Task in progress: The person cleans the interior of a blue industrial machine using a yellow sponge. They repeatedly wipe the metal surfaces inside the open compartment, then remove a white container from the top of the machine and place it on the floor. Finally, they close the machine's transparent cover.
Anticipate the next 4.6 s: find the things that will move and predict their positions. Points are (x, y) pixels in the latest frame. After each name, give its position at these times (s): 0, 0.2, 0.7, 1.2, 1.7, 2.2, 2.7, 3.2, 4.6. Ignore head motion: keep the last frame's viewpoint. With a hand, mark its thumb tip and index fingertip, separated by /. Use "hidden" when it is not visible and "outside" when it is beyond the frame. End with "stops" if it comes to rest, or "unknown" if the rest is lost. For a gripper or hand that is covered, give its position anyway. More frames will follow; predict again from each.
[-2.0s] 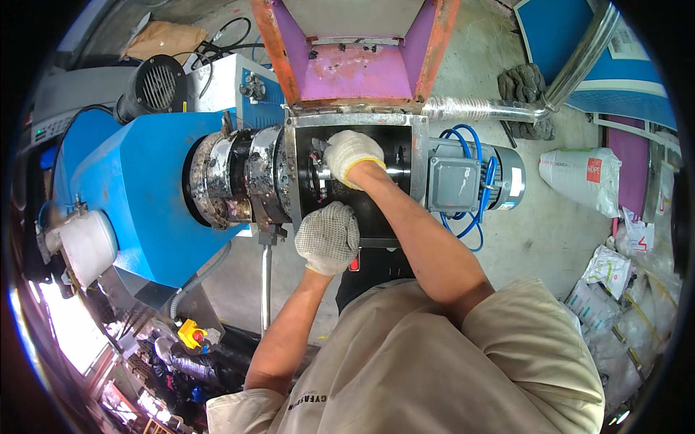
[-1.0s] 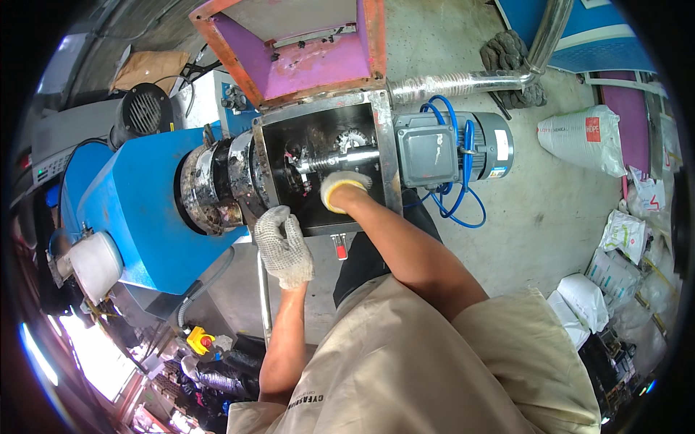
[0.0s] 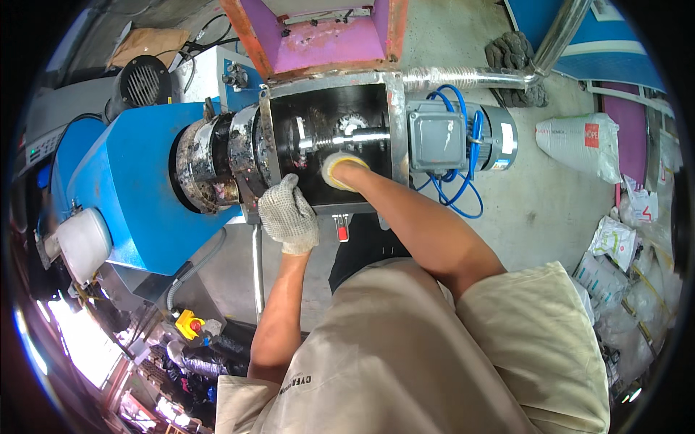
right hand: (329, 177)/(334, 175) (325, 173)/(330, 171) (334, 181)/(340, 179) (316, 169)/(322, 169) (316, 162)/(322, 163) (310, 163)/(318, 163) (325, 157)/(333, 157) (314, 171)/(323, 170) (334, 175)/(336, 174)

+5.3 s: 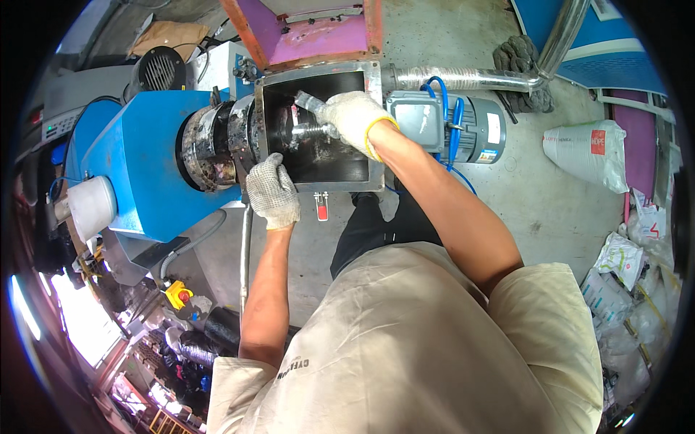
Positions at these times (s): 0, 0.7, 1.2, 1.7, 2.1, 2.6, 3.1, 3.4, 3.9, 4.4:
small metal scraper: (311, 104) (319, 115) hidden hidden hidden hidden (310, 103) (310, 103) (409, 208) hidden
left hand: (280, 166)/(280, 157) (292, 180)/(299, 174) (311, 172)/(315, 162) (313, 180)/(316, 167) (315, 178)/(317, 166) (317, 179)/(318, 166) (319, 179)/(319, 171) (314, 168)/(316, 162) (212, 188)/(209, 175) (210, 242)/(205, 230)
right hand: (313, 115)/(334, 121) (325, 132)/(323, 124) (318, 113)/(322, 109) (312, 112)/(317, 117) (322, 112)/(322, 114) (324, 122)/(326, 121) (315, 108)/(326, 109) (308, 111)/(343, 121) (417, 219)/(418, 225) (358, 174)/(358, 175)

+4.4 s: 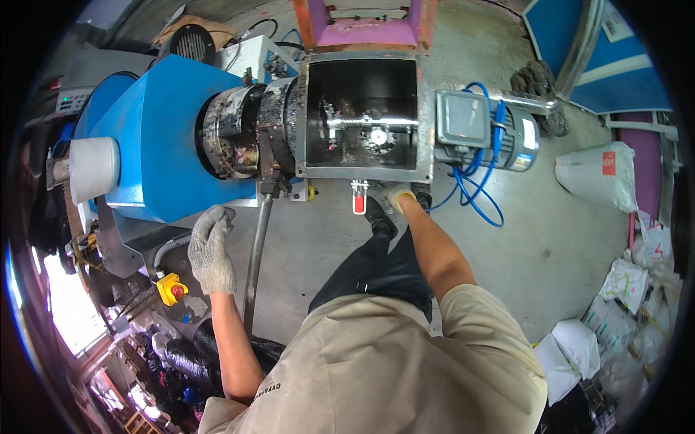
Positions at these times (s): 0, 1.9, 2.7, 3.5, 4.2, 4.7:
left hand: (220, 223)/(215, 210) (107, 197)/(94, 189) (100, 175)/(105, 171) (71, 238)/(75, 234) (163, 169)/(135, 154) (167, 178)/(136, 158)
right hand: (381, 185)/(380, 186) (114, 157)/(116, 156) (116, 154)/(111, 148) (272, 57)/(269, 55) (340, 105)/(346, 108) (345, 126)/(341, 134)

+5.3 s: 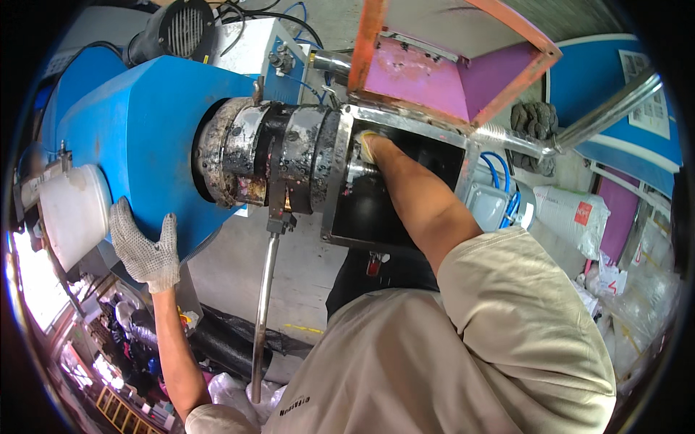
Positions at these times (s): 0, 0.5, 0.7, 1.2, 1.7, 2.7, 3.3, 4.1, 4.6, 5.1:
left hand: (164, 218)/(122, 200) (165, 204)/(121, 186) (164, 207)/(121, 193) (162, 204)/(121, 193) (165, 207)/(122, 191) (164, 201)/(119, 187) (162, 202)/(119, 187) (165, 209)/(121, 193) (164, 211)/(121, 193) (161, 205)/(119, 189)
right hand: (355, 144)/(351, 149) (368, 140)/(363, 146) (358, 139)/(347, 136) (362, 186)/(356, 179) (359, 195)/(359, 191) (379, 151)/(378, 143) (351, 118)/(349, 125) (361, 126)/(352, 131) (364, 141)/(359, 149) (361, 121)/(351, 132)

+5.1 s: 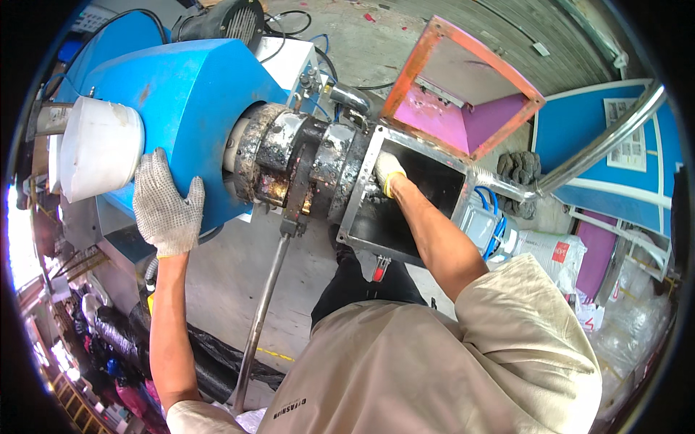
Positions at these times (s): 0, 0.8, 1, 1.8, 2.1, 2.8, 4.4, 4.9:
right hand: (372, 149)/(361, 158) (371, 171)/(372, 161) (368, 152)/(368, 147) (367, 168)/(359, 176) (372, 149)/(362, 158) (379, 184)/(375, 188) (377, 192)/(377, 197) (356, 213)/(358, 209)

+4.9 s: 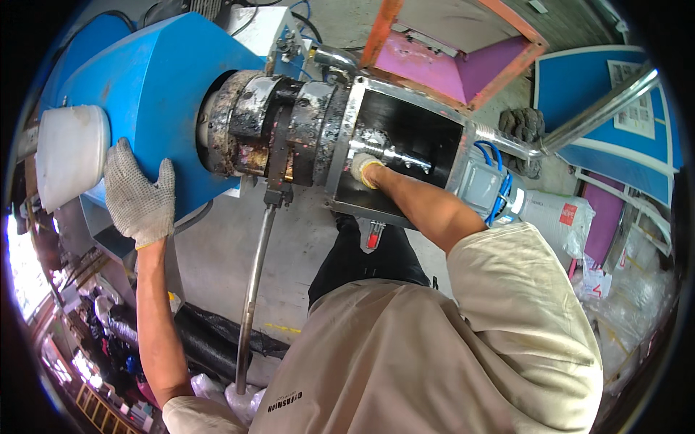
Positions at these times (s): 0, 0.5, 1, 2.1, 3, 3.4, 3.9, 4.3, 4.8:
left hand: (159, 158)/(121, 135) (161, 159)/(121, 137) (162, 156)/(123, 132) (161, 158)/(120, 136) (393, 246)/(395, 220) (390, 231)/(388, 225) (394, 234)/(404, 236) (348, 209)/(348, 205) (317, 225)/(315, 222)
right hand: (351, 176)/(352, 172) (346, 184)/(344, 181) (370, 153)/(367, 137) (362, 152)/(367, 112) (427, 255)/(414, 203) (446, 276)/(404, 254) (390, 277)/(393, 252) (360, 304)/(352, 272) (377, 308)/(376, 290)

